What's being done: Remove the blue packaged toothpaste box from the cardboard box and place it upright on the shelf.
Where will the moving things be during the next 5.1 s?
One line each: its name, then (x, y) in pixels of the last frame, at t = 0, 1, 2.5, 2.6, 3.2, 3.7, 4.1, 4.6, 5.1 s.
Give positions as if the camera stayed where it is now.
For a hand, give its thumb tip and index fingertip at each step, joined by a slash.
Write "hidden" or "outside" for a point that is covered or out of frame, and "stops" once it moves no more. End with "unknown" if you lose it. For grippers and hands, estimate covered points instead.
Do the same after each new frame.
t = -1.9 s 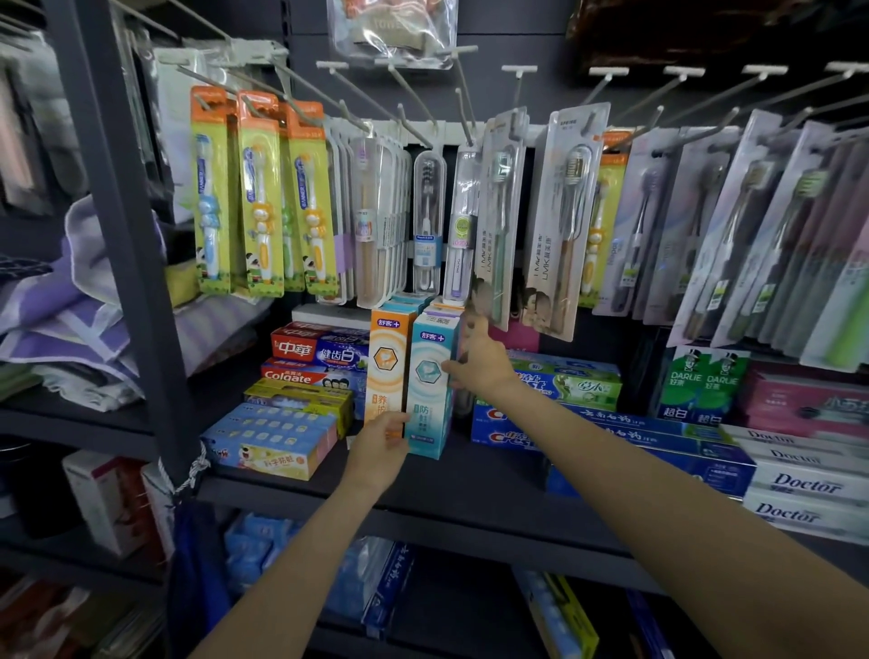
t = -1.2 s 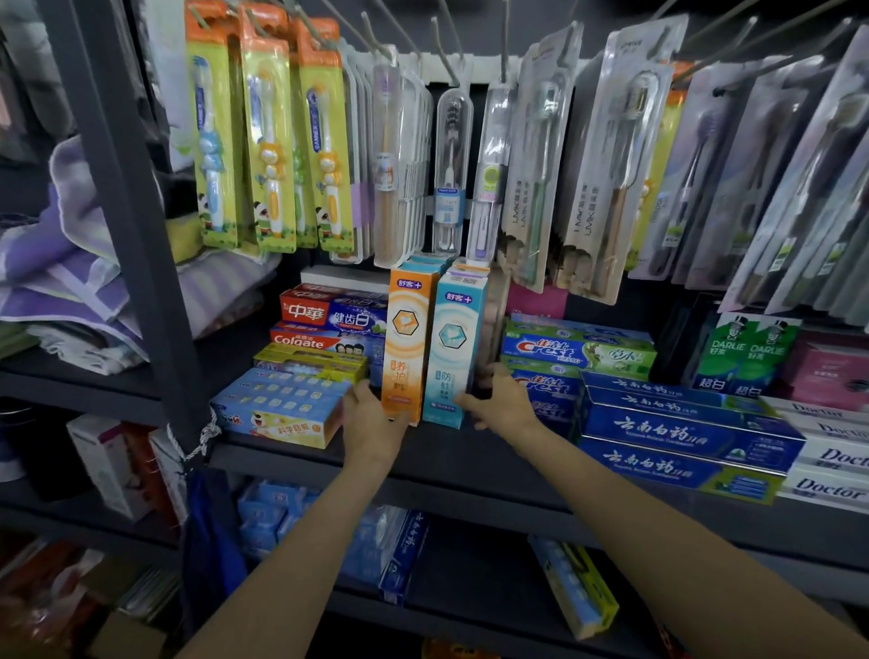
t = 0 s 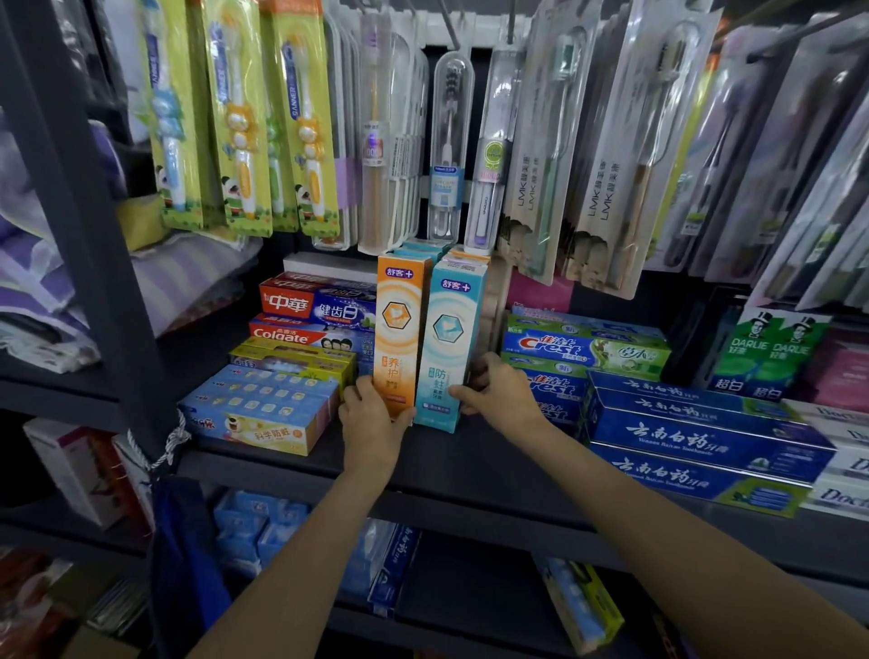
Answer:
dark blue Yunnan Baiyao toothpaste box: (706, 435) (706, 435) (653, 432) (654, 433) (671, 441) (620, 441) (614, 440) (587, 444) (606, 412)
dark blue Yunnan Baiyao toothpaste box: (690, 397) (690, 397) (646, 393) (649, 393) (668, 399) (623, 397) (605, 395) (602, 397) (686, 342)
dark blue Yunnan Baiyao toothpaste box: (697, 480) (697, 480) (697, 480) (699, 479) (699, 488) (645, 490) (633, 488) stops
left hand: (411, 408)/(370, 381) (407, 407)/(378, 371) (625, 463)/(619, 379) (623, 462)/(615, 379) (632, 468)/(589, 395) (575, 473)/(536, 403) (562, 446)/(564, 375) (518, 439)/(532, 393) (540, 420)/(543, 376)
right hand: (452, 389)/(469, 370) (456, 384)/(477, 367) (740, 484)/(692, 382) (739, 485)/(693, 381) (813, 523)/(798, 491) (727, 482)/(765, 445) (739, 420)/(711, 392) (726, 440)/(696, 405) (853, 384)/(830, 345)

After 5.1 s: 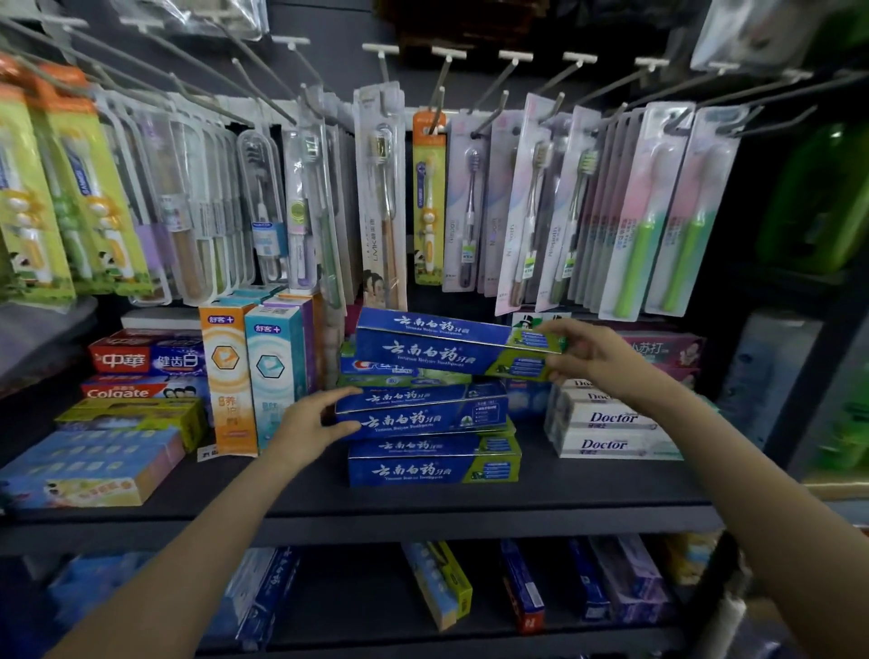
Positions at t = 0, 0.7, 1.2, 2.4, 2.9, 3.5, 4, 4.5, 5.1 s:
dark blue Yunnan Baiyao toothpaste box: (422, 412) (429, 407) (429, 409) (471, 414) stops
dark blue Yunnan Baiyao toothpaste box: (459, 347) (439, 435) (434, 434) (482, 439) stops
dark blue Yunnan Baiyao toothpaste box: (434, 467) (434, 467) (435, 470) (485, 469) stops
green and blue Crest toothpaste box: (380, 365) (380, 365) (380, 365) (380, 365) (391, 359) (397, 364) (394, 370) (404, 369) (404, 370)
left hand: (357, 429)/(361, 391) (348, 400)/(360, 394) (359, 404)/(361, 403) (382, 384)/(376, 367) (363, 411)/(363, 366) (361, 419)/(364, 371) (352, 427)/(348, 384) (358, 413)/(352, 378) (366, 410)/(352, 375)
right hand: (546, 361)/(533, 336) (521, 431)/(507, 412) (481, 445)/(486, 389) (480, 384)/(486, 358) (438, 365)/(430, 338) (428, 362)/(422, 347) (428, 365)/(421, 346) (467, 388)/(487, 386) (482, 360)/(486, 367)

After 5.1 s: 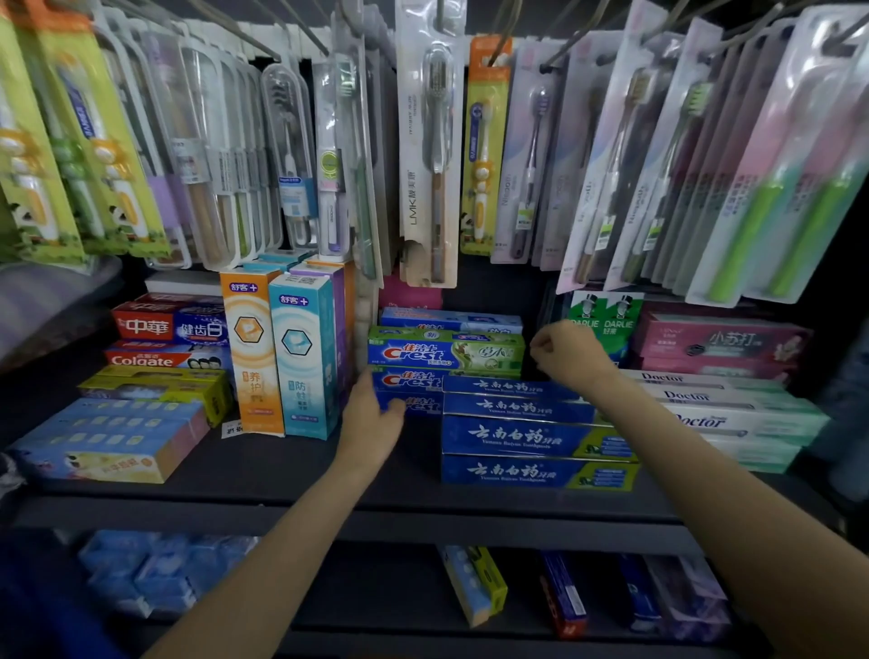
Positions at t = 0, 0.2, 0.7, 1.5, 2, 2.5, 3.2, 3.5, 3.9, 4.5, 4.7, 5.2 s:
dark blue Yunnan Baiyao toothpaste box: (523, 406) (529, 406) (526, 406) (515, 407) (515, 407) (515, 407) (523, 402) (514, 394) stops
dark blue Yunnan Baiyao toothpaste box: (536, 438) (540, 437) (535, 436) (525, 435) (525, 435) (525, 435) (529, 429) (521, 423) (523, 421) (537, 419) stops
dark blue Yunnan Baiyao toothpaste box: (539, 473) (539, 472) (536, 470) (528, 469) (528, 469) (528, 469) (530, 464) (522, 456) stops
blue Crest toothpaste box: (449, 321) (449, 321) (449, 321) (423, 316) (429, 322) (437, 324) stops
stack of white Doctor toothpaste boxes: (720, 419) (720, 419) (720, 419) (720, 419) (720, 419) (720, 419) (720, 419) (720, 419) (720, 419) (709, 423) (702, 422) (692, 419)
left hand: (401, 395)/(386, 355) (471, 456)/(425, 381) (467, 464)/(447, 396) (422, 364)/(423, 330) (425, 360)/(422, 328) (436, 387)/(431, 348) (463, 469)/(453, 380) (455, 461)/(445, 374) (468, 447)/(442, 366) (699, 418)/(677, 353) (662, 410)/(670, 365) (640, 436)/(653, 363)
right hand: (535, 345)/(537, 352) (563, 412)/(568, 354) (558, 434)/(556, 352) (464, 315)/(454, 317) (465, 314)/(445, 321) (469, 326)/(454, 327) (596, 465)/(580, 375) (608, 492)/(588, 393) (583, 452)/(572, 363) (748, 467)/(750, 376) (751, 462)/(748, 381) (751, 456)/(727, 368)

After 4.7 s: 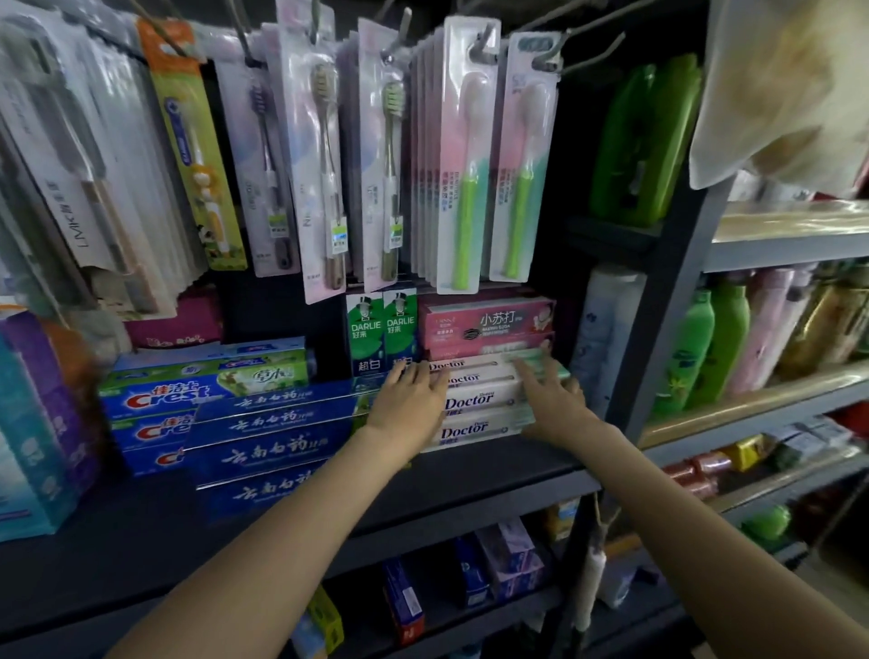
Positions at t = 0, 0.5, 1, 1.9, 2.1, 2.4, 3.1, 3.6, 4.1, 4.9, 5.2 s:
left hand: (444, 399)/(447, 354) (433, 427)/(437, 354) (464, 411)/(438, 349) (441, 417)/(438, 355) (435, 427)/(434, 356) (436, 430)/(431, 355) (441, 414)/(430, 357) (440, 413)/(427, 359) (441, 418)/(427, 360) (438, 431)/(423, 366) (443, 430)/(420, 361)
right hand: (526, 425)/(517, 354) (528, 420)/(501, 345) (483, 396)/(509, 325) (503, 413)/(473, 350) (496, 417)/(481, 342) (526, 424)/(517, 352) (528, 412)/(534, 351) (507, 420)/(535, 360) (516, 424)/(535, 370) (488, 413)/(468, 351) (475, 405)/(465, 352)

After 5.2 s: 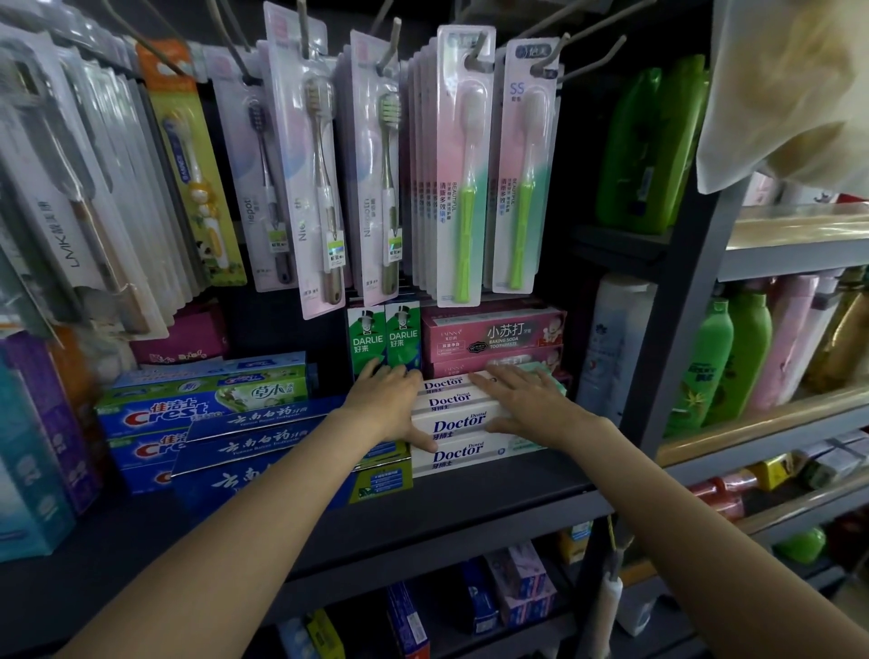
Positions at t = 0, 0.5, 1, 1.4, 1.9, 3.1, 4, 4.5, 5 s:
dark blue Yunnan Baiyao toothpaste box: (265, 442) (265, 442) (243, 443) (243, 441) (301, 437) (280, 430) (319, 420) stops
dark blue Yunnan Baiyao toothpaste box: (247, 477) (247, 477) (318, 463) (308, 467) (302, 468) (288, 462) (324, 447) stops
dark blue Yunnan Baiyao toothpaste box: (367, 482) (367, 482) (328, 491) (326, 491) (320, 494) (303, 494) (334, 483) stops
left hand: (445, 448)/(422, 376) (413, 451)/(398, 365) (406, 449)/(398, 376) (391, 471)/(398, 375) (319, 472)/(305, 395) (206, 506)/(204, 451) (277, 529)/(296, 455) outside outside
right hand: (480, 421)/(469, 366) (418, 433)/(408, 359) (412, 434)/(402, 373) (424, 451)/(400, 372) (390, 491)/(372, 404) (306, 461)/(299, 399) (437, 486)/(415, 424) (136, 548)/(89, 502) outside

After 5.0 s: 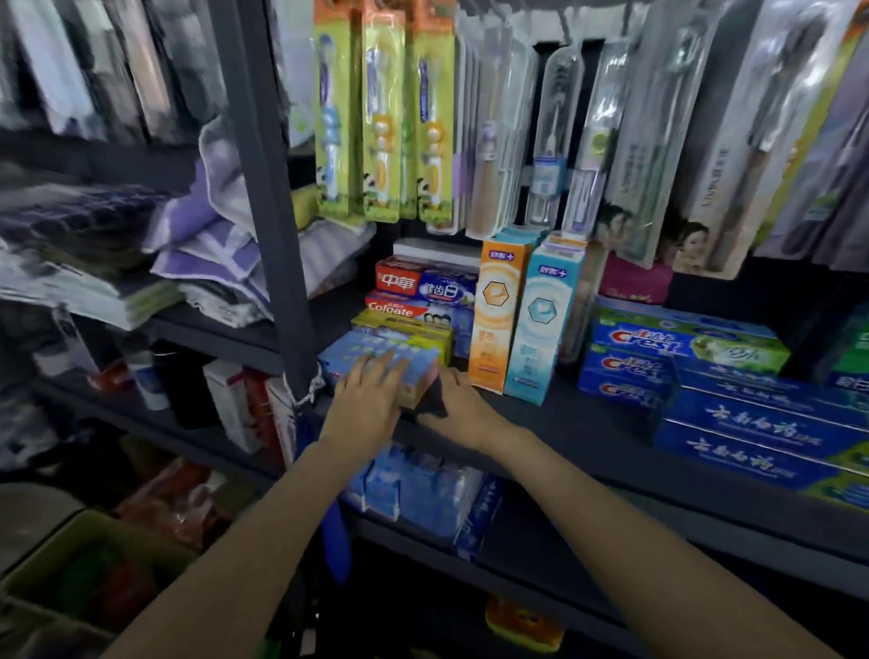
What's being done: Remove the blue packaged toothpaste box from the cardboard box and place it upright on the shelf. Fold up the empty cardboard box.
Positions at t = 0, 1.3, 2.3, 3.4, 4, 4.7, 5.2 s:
left hand: (392, 400)/(401, 358) (406, 322)/(407, 295) (560, 499)/(582, 462) (701, 591)/(714, 550) outside outside outside
right hand: (414, 411)/(431, 357) (429, 303)/(438, 261) (667, 527)/(653, 465) outside/(844, 568) outside outside outside

